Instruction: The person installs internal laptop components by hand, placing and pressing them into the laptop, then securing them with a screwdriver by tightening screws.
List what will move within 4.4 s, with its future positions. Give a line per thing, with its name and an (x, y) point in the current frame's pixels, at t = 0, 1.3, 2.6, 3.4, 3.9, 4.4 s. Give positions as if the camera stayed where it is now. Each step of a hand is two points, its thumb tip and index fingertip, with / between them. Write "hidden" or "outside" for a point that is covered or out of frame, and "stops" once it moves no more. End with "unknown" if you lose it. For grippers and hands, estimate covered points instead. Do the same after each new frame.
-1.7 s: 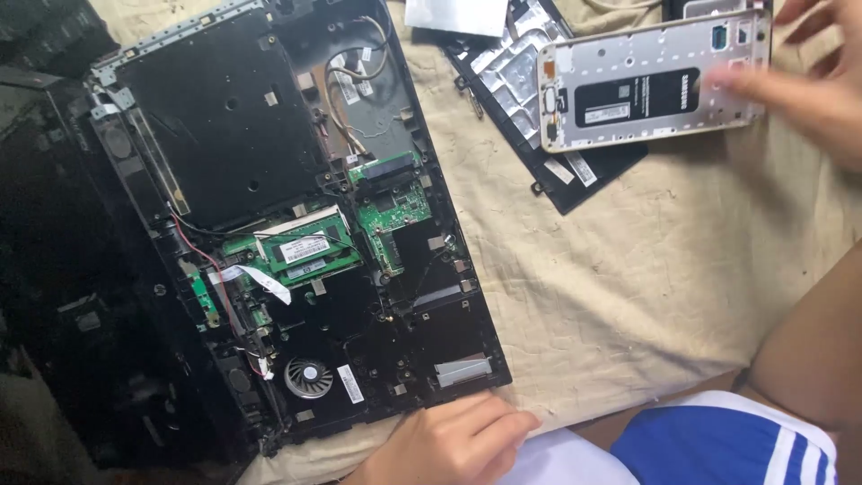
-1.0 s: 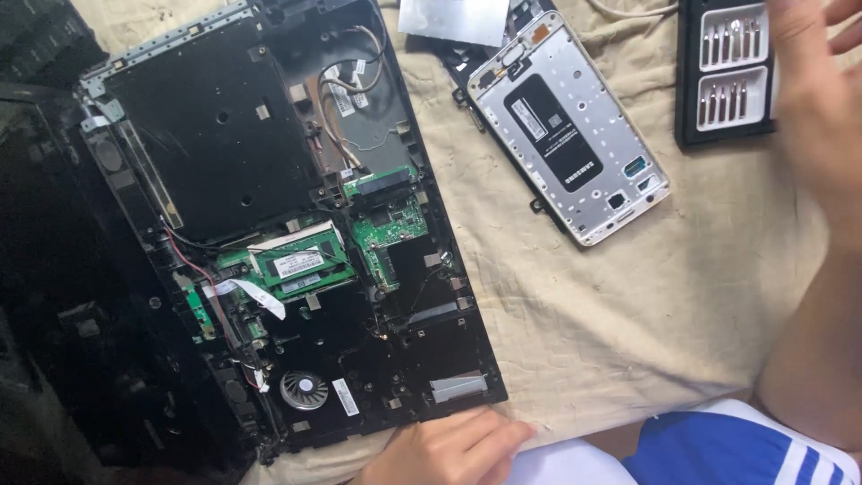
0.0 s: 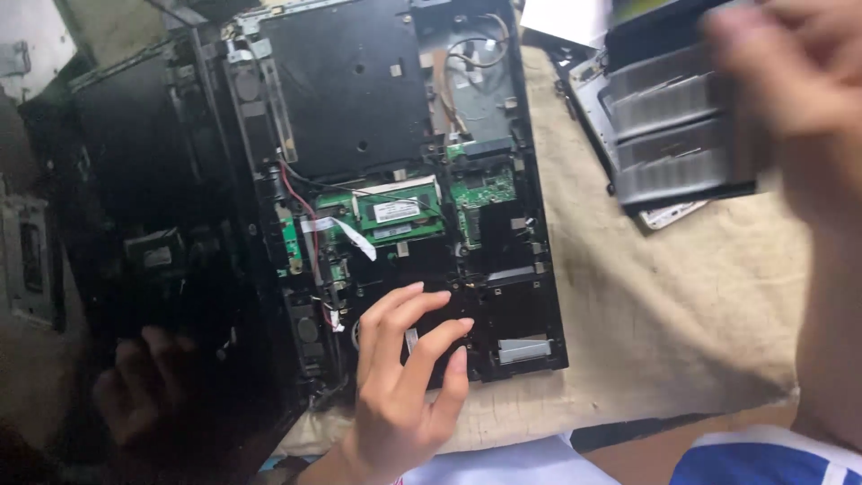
black screwdriver bit case with clear lid: (680, 115) (439, 208) stops
white screwdriver handle: (754, 115) (475, 220) stops
left hand: (463, 356)/(468, 326) (482, 301)/(454, 221) stops
right hand: (674, 41)/(654, 20) (498, 202)/(489, 171) (493, 235)/(466, 178) (488, 237)/(470, 193) (491, 251)/(465, 180) (496, 260)/(465, 176)

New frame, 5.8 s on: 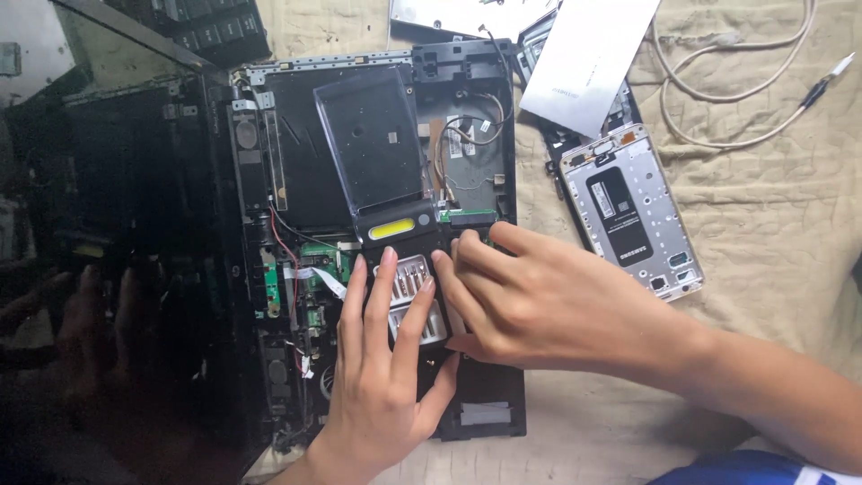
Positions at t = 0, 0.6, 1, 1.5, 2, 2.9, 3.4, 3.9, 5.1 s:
black screwdriver bit case with clear lid: (411, 280) (411, 283) (408, 281) (417, 278) (424, 275) (438, 276) (432, 280) (417, 242) (415, 233)
white screwdriver handle: (454, 307) (460, 306) (446, 287) (436, 289) (464, 175) (478, 150) (483, 142) (468, 196) (624, 202)
left hand: (458, 357)/(434, 282) (452, 358)/(437, 286) (446, 358)/(412, 285) (448, 344)/(414, 280) (449, 346)/(425, 281) (454, 349)/(433, 281) (452, 353)/(427, 287) (446, 331)/(409, 256) (437, 325)/(404, 258)
right hand: (458, 316)/(451, 252) (455, 318)/(460, 257) (454, 309)/(462, 283) (430, 317)/(443, 283) (451, 227)/(442, 218) (519, 159)/(461, 147) (509, 147)/(471, 129) (475, 200)/(492, 191) (601, 211)/(594, 188)

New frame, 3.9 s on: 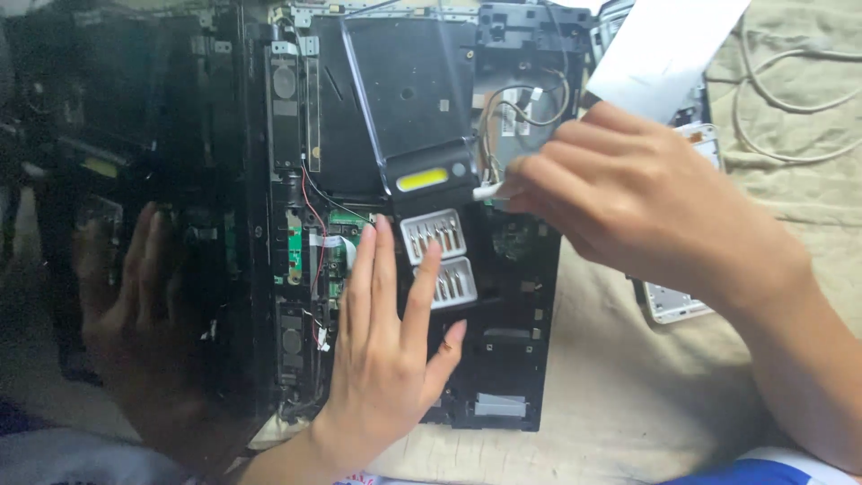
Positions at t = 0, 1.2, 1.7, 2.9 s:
white screwdriver handle: (509, 189) (679, 212) (781, 194) (536, 200)
left hand: (460, 328)/(435, 245) (451, 321)/(430, 247) (455, 325)/(433, 247) (332, 380)/(266, 327)
right hand: (517, 193)/(537, 186) (653, 219)/(651, 194) (748, 197)/(752, 178) (526, 214)/(550, 232)

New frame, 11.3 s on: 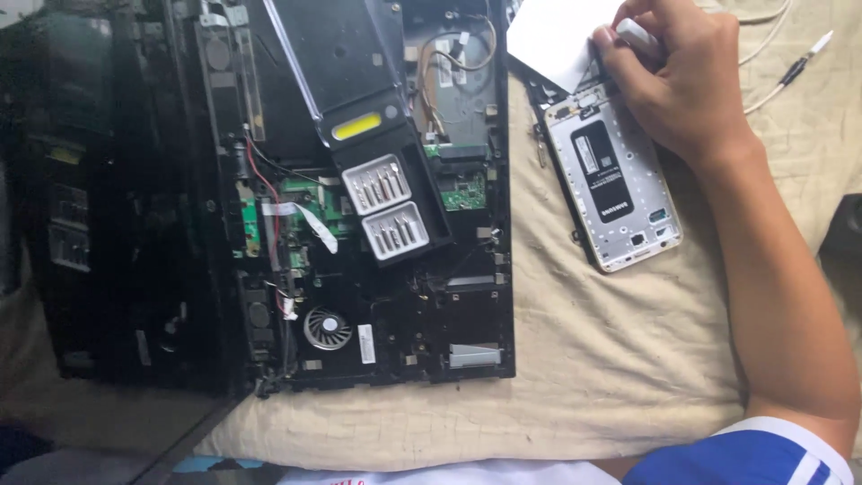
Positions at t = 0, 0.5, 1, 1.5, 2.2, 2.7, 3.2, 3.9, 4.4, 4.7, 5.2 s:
white screwdriver handle: (640, 38) (634, 38) (606, 78) (444, 258) (555, 181) (536, 193) (532, 185) (544, 166) (545, 173) (543, 170) (426, 203)
small metal screwdriver bit: (541, 152) (541, 152) (541, 152) (541, 152) (541, 152) hidden hidden (535, 143) (488, 166) (454, 183) (386, 218)
right hand: (605, 38)/(621, 22) (603, 38)/(616, 34) (592, 88)/(584, 75) (427, 248)/(435, 227) (567, 179)/(546, 151) (569, 176)/(546, 130) (565, 175)/(550, 123) (539, 171)/(562, 152) (538, 187)/(568, 171) (543, 175)/(580, 177) (412, 230)/(415, 229)

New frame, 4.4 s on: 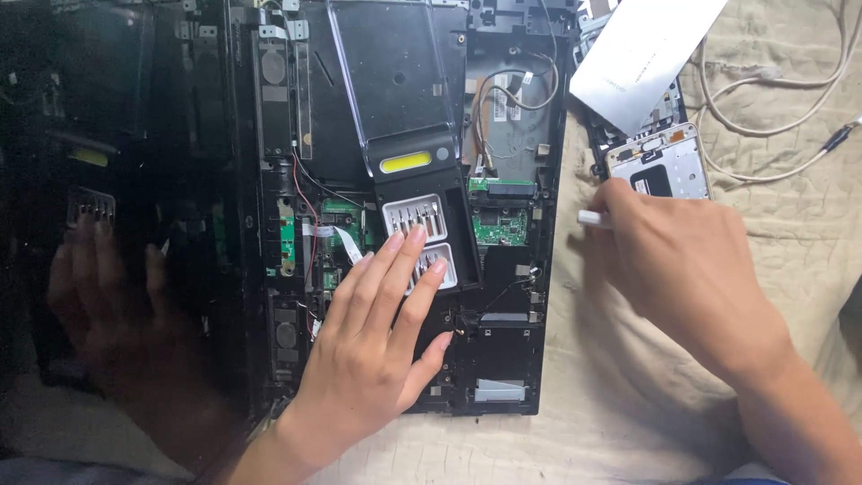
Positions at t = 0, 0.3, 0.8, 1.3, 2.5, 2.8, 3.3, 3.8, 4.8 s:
black screwdriver bit case with clear lid: (422, 217) (420, 215) (427, 212) (423, 225) (421, 224) (421, 222) (430, 226) (435, 220) (435, 242)
white screwdriver handle: (593, 218) (587, 212) (489, 249) (470, 264) (496, 335) (493, 334) (474, 356) (535, 335) (518, 156)
small metal screwdriver bit: (547, 213) (516, 230) (454, 266) (440, 262) (441, 268) (442, 267) (454, 266) (460, 268) (468, 290)
left hand: (448, 336)/(441, 260) (446, 332)/(427, 259) (429, 320)/(448, 269) (426, 325)/(436, 277) (433, 328)/(438, 262) (436, 330)/(441, 262) (430, 322)/(450, 261) (444, 328)/(466, 272) (442, 354)/(460, 299)
right hand: (584, 231)/(618, 220) (587, 217)/(624, 224) (473, 276)/(474, 274) (453, 278)/(454, 266) (537, 326)/(459, 260) (533, 324)/(459, 263) (509, 344)/(469, 256) (549, 335)/(492, 243) (477, 162)/(497, 179)

